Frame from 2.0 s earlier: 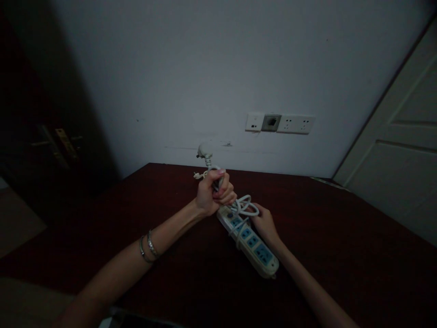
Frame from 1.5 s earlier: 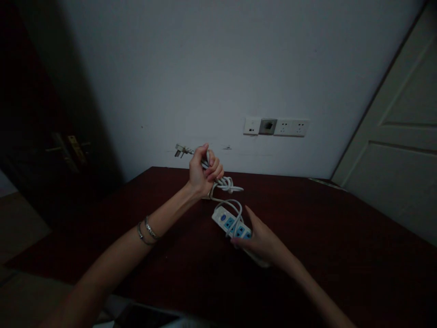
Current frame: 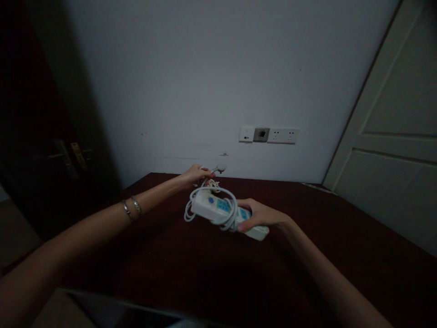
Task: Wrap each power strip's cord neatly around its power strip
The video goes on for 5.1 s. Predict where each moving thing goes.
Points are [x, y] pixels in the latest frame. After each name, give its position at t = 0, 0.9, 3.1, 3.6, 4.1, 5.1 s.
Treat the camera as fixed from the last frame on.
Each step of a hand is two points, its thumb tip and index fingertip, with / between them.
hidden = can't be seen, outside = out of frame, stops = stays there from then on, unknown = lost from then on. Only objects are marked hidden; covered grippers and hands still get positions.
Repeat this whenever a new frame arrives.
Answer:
white power strip with blue sockets and cord: [228, 215] [235, 199] [234, 192] stops
left hand: [215, 177]/[213, 177] [220, 204]/[238, 197] unknown
right hand: [239, 230]/[222, 210] [231, 201]/[232, 199] [238, 183]/[235, 186] [240, 190]/[239, 193] [247, 199]/[245, 202] [265, 211]/[262, 210]

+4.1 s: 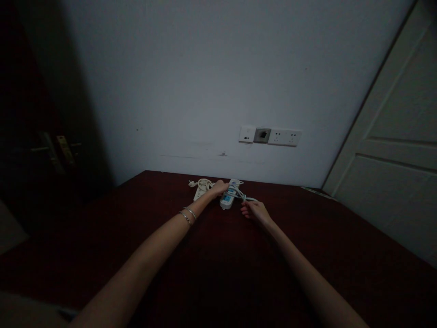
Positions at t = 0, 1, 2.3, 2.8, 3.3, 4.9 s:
white power strip with blue sockets and cord: [229, 194] [230, 194] [230, 194] [230, 194] [230, 194] [241, 166]
left hand: [228, 179]/[227, 179] [188, 192]/[192, 197] [189, 193]/[192, 198] [213, 183]/[215, 188] [226, 200]/[228, 197] unknown
right hand: [244, 203]/[242, 205] [263, 216]/[259, 215] [260, 219]/[257, 218] [259, 186]/[258, 181] [248, 187]/[245, 185] [257, 167]/[256, 168]

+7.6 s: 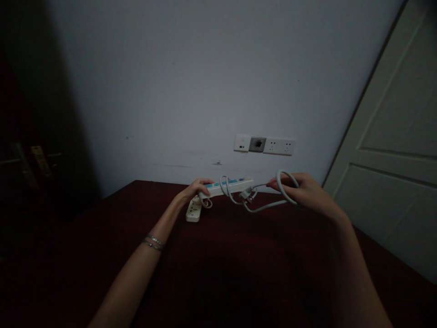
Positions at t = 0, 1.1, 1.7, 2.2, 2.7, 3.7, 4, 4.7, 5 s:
white power strip with blue sockets and cord: [227, 188] [228, 177] [222, 171] [223, 173] [224, 177] [223, 176] [223, 173] [237, 182] [229, 172]
left hand: [207, 193]/[216, 187] [207, 183]/[216, 184] [200, 178]/[212, 181] [203, 181]/[217, 182] [210, 188]/[213, 180] [204, 184]/[207, 173] [204, 182]/[206, 173] [213, 185]/[217, 174] [212, 183]/[213, 173]
right hand: [270, 185]/[269, 191] [262, 180]/[258, 183] [276, 170]/[275, 176] [259, 176]/[254, 180] [264, 172]/[260, 175] [245, 196]/[242, 197] [251, 205]/[241, 196] [248, 189]/[246, 181] [249, 187]/[243, 181]

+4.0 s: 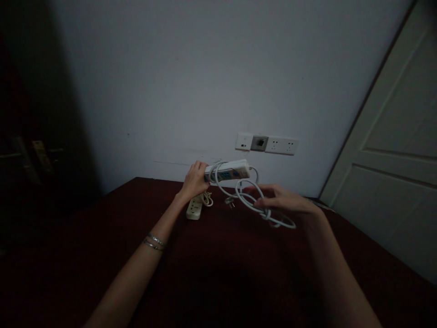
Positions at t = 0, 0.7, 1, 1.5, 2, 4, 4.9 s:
white power strip with blue sockets and cord: [226, 171] [240, 181] [232, 170] [229, 163] [244, 169] [226, 172] [221, 170]
left hand: [206, 180]/[209, 171] [216, 183]/[220, 172] [214, 181]/[215, 171] unknown
right hand: [255, 204]/[244, 194] [251, 187]/[249, 179] [253, 185]/[247, 179] [269, 170]/[259, 167] [261, 169]/[264, 172] [247, 184]/[245, 178] [240, 188]/[236, 180]

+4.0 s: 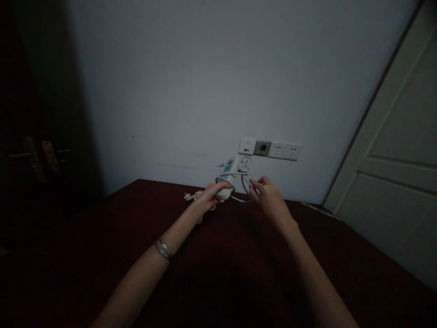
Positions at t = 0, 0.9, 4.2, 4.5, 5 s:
white power strip with blue sockets and cord: [229, 176] [225, 174] [232, 201] [231, 204] [233, 210]
left hand: [231, 186]/[230, 187] [226, 187]/[224, 188] [228, 212]/[224, 209] [228, 216]/[223, 215] [233, 223]/[226, 216]
right hand: [250, 188]/[248, 183] [243, 192]/[239, 184] [376, 154]/[360, 151] [352, 156]/[336, 150] [319, 160]/[308, 154]

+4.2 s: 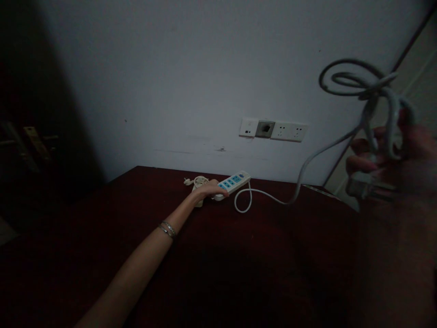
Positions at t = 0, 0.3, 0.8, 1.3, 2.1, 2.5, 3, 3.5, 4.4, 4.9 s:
white power strip with blue sockets and cord: [231, 184] [230, 187] [232, 193] [232, 198] [231, 201] [231, 201] [232, 201] [230, 201] stops
left hand: [228, 195]/[223, 193] [228, 199]/[223, 199] [233, 206]/[226, 199] [234, 212]/[225, 204] [223, 161]/[227, 164] [221, 164]/[228, 160] [236, 163]/[240, 166] [238, 168]/[246, 171] [241, 175]/[239, 169] [234, 175]/[232, 180]
right hand: [407, 121]/[385, 120] [374, 127]/[354, 121] [332, 134]/[319, 128] [319, 135]/[306, 130] [262, 164]/[253, 161] [271, 173]/[261, 174] [294, 139]/[271, 145] [284, 151]/[297, 119] [279, 179]/[270, 148] [255, 173]/[258, 169]

